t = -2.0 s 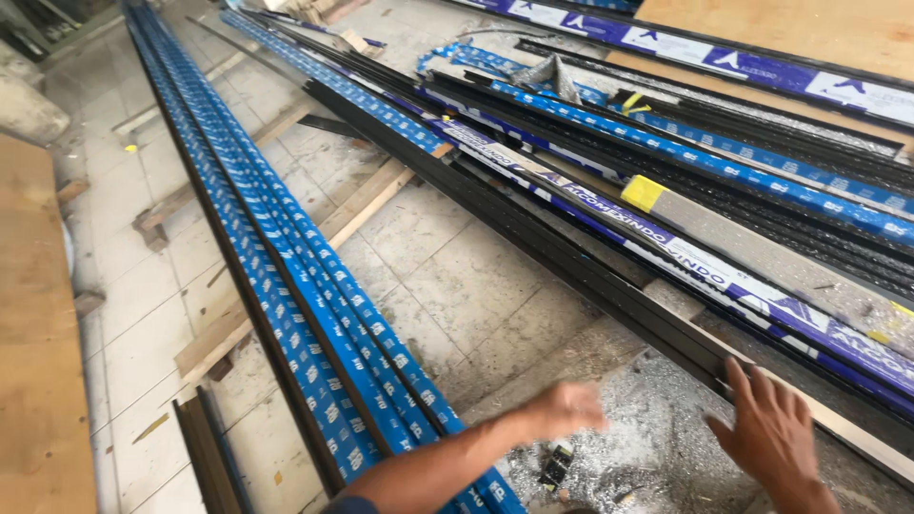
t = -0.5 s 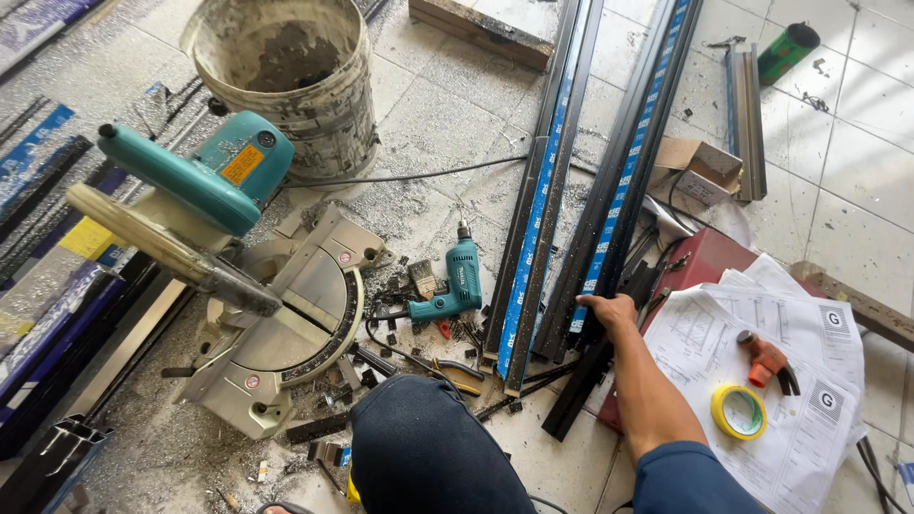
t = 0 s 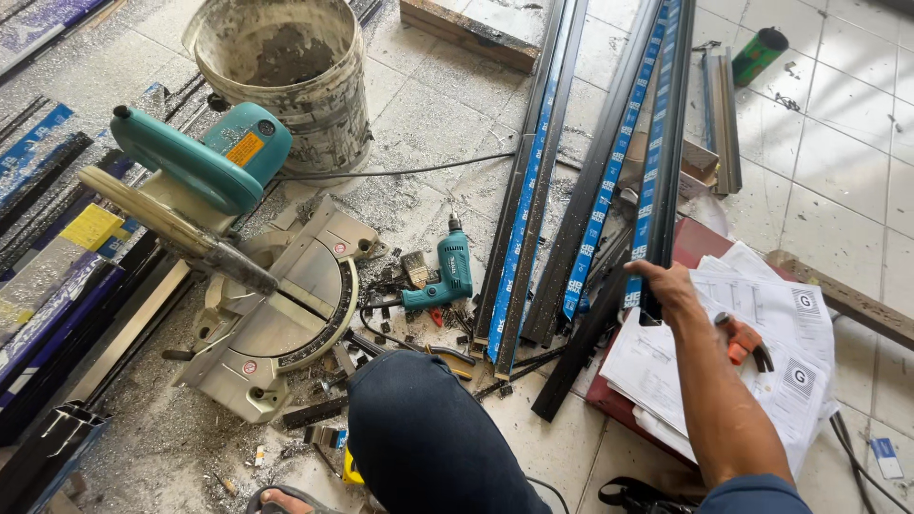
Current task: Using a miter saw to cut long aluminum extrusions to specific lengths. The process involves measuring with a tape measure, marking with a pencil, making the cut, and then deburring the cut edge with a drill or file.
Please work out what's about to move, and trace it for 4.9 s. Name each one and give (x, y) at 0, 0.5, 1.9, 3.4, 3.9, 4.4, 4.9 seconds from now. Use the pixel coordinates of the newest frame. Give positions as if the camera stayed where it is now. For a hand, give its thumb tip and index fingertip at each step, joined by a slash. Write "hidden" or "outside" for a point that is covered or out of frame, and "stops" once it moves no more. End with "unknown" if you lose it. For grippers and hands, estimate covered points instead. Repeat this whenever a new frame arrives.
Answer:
long black aluminum extrusion with blue tape: (665, 157) (680, 213) outside outside stops
yellow tape measure: (351, 467) (351, 467) (351, 467) (368, 465) (300, 429) (229, 469) (231, 461)
orange pencil: hidden hidden (351, 452) (335, 424) (322, 364) hidden hidden
right hand: (625, 277)/(642, 278) (633, 350)/(674, 333) (338, 355)/(293, 335) (365, 412)/(363, 409) (326, 420)/(326, 422) (320, 311)/(330, 317) (303, 319)/(311, 311)

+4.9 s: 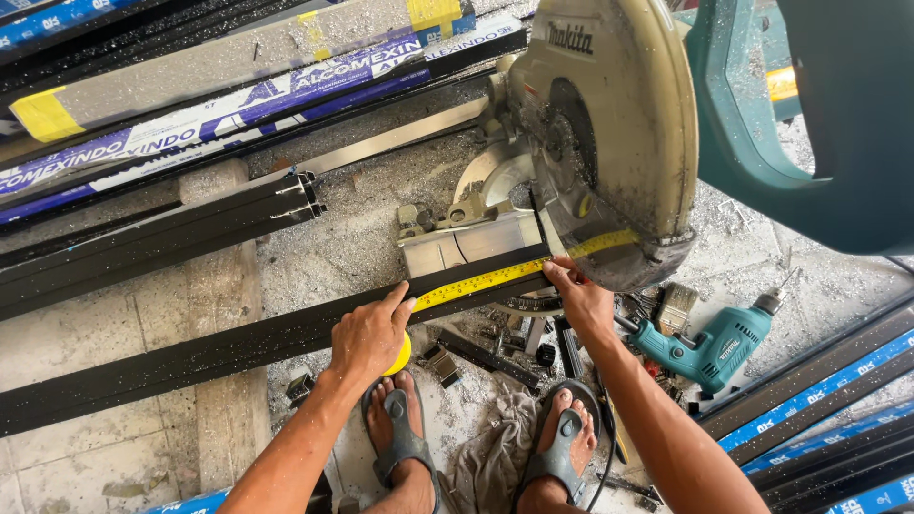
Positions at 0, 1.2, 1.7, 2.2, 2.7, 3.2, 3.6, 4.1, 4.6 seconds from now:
long black aluminum extrusion with blue tape: (271, 340) (271, 340) (271, 340) (271, 340) (271, 340) (271, 340) (271, 340) (271, 340) (254, 325)
yellow tape measure: (396, 353) (379, 364) (380, 364) (380, 365) (381, 364) (380, 366) (432, 432) (453, 420) (453, 420)
orange pencil: hidden (568, 283) (566, 283) (568, 285) (568, 284) (576, 368) (483, 440) stops
left hand: (410, 310)/(405, 296) (394, 321)/(397, 307) (394, 320)/(397, 306) (393, 320)/(397, 307) (393, 320)/(397, 307) (394, 324)/(398, 308) (470, 400)/(459, 368) (447, 389)/(460, 386) (419, 317)/(391, 259)
right hand: (548, 272)/(557, 266) (520, 291)/(515, 284) (519, 289)/(515, 283) (519, 291)/(514, 282) (520, 290)/(514, 282) (529, 337)/(519, 334) (521, 433)/(488, 415) (884, 328)/outside (786, 135)/outside

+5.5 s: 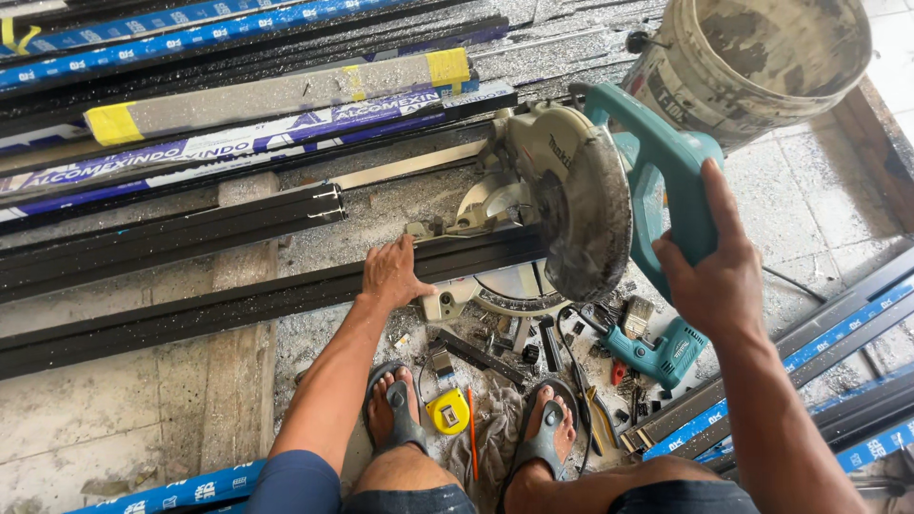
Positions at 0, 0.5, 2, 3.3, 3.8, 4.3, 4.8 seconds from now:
long black aluminum extrusion with blue tape: (271, 300) (264, 300) (258, 304) (258, 302) (256, 304) (250, 304) (248, 306)
right hand: (666, 253)/(713, 171) (656, 272)/(708, 206) (651, 279)/(705, 218) (648, 282)/(701, 226) stops

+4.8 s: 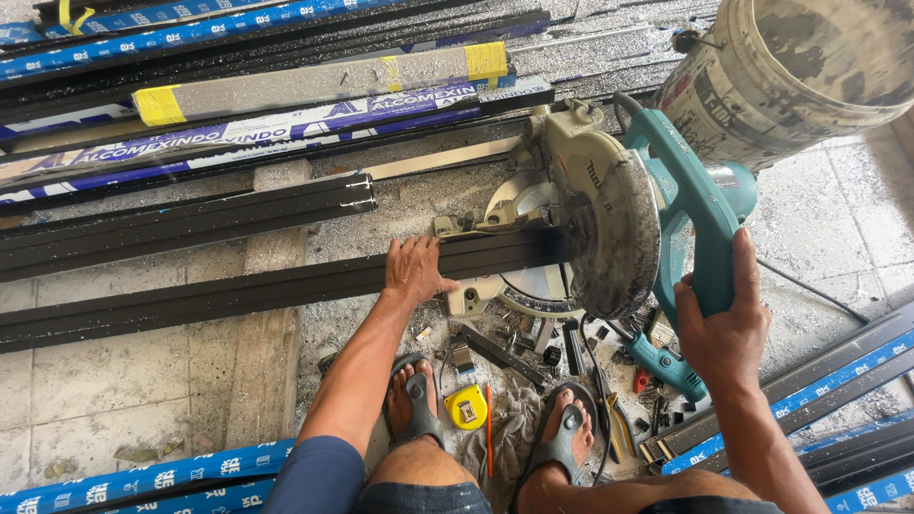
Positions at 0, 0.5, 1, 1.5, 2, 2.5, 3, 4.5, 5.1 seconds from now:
long black aluminum extrusion with blue tape: (278, 288) (279, 288) (280, 287) (278, 288) (286, 287) (283, 287) (280, 287) (274, 289) (339, 307)
teal and beige miter saw: (618, 218) (617, 220) (622, 209) (623, 206) (620, 209) (617, 213) (615, 218) (615, 217) (621, 180)
left hand: (464, 294)/(435, 249) (463, 294)/(436, 251) (464, 294)/(435, 249) (444, 297)/(433, 246) (448, 295)/(434, 245) (447, 295)/(434, 245) (447, 297)/(433, 246) (447, 296)/(433, 245) (438, 314)/(422, 279)
right hand: (686, 293)/(746, 239) (684, 295)/(744, 240) (702, 271)/(764, 201) (703, 269)/(764, 199) (699, 274)/(758, 208) (694, 282)/(752, 220) (687, 288)/(743, 233) (686, 288)/(744, 230) (839, 230)/(872, 208)

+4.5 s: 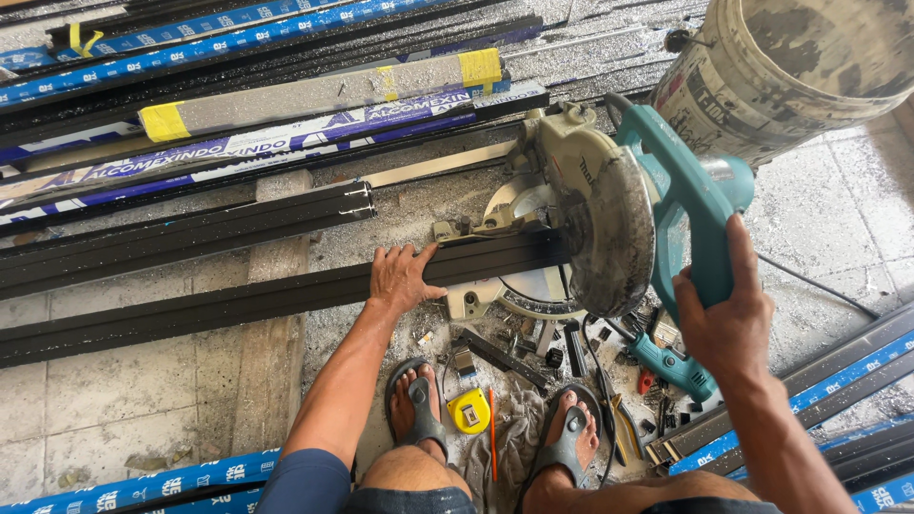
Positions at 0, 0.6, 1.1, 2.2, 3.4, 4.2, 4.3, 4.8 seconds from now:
long black aluminum extrusion with blue tape: (278, 297) (350, 312) (357, 326) (341, 343) (345, 327) (352, 334) stops
teal and beige miter saw: (613, 217) (627, 180) stops
yellow and black pliers: (621, 423) (621, 423) (615, 404) (599, 366) (598, 349) (605, 378) (594, 372) (592, 352)
left hand: (449, 301)/(434, 250) (440, 318)/(424, 284) (448, 344)/(423, 316) (434, 361)/(426, 322) (451, 347)/(436, 331) (464, 345)/(440, 315) (466, 348)/(441, 315) (458, 356)/(449, 331)
right hand: (683, 286)/(739, 227) (831, 223)/(862, 201) (617, 435)/(626, 418) (590, 414)/(595, 403) (583, 394)/(585, 382) (600, 424)/(594, 413) (591, 421)/(584, 404) (583, 392)/(585, 387)

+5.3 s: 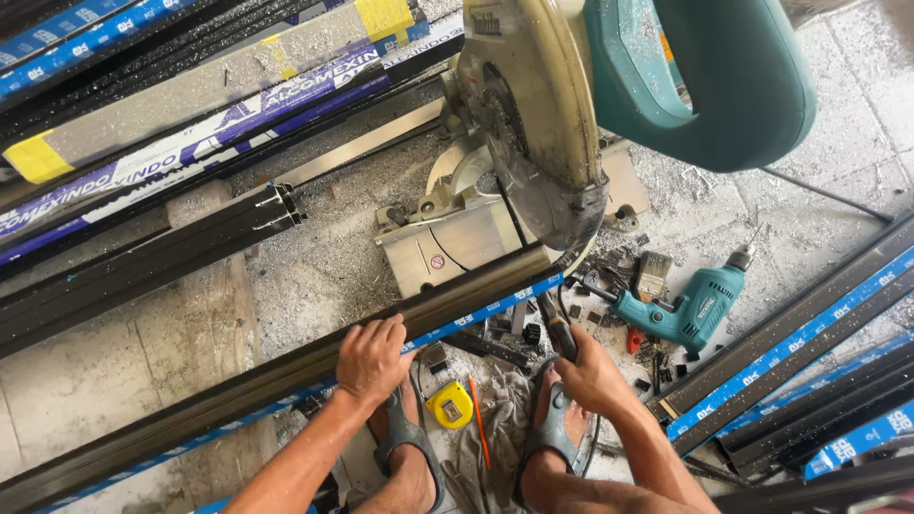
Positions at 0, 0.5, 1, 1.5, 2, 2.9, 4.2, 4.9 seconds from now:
long black aluminum extrusion with blue tape: (278, 381) (273, 375) (242, 369) (233, 368) (233, 368) (235, 365) (268, 354) (256, 359)
orange pencil: (480, 421) (480, 421) (480, 421) (480, 421) (480, 421) (480, 421) (495, 452) (523, 352)
yellow and black pliers: (560, 328) (557, 338) (607, 353) (608, 363) stops
small aluminum profile offcut: (434, 357) (434, 357) (434, 357) (428, 354) (453, 362) (482, 291) (474, 282) (472, 283)
left hand: (419, 354)/(401, 347) (412, 365)/(394, 345) (364, 313)/(347, 327) (434, 358)/(425, 346) (428, 400)/(437, 345) (470, 311)/(447, 286) (486, 305)/(471, 260) (481, 311)/(467, 261)
right hand: (557, 383)/(557, 368) (550, 384)/(557, 374) (597, 376)/(617, 370) (482, 416)/(481, 411) (466, 379)/(455, 368) (504, 322)/(487, 271) (500, 431)/(486, 422) (504, 348)/(499, 340)

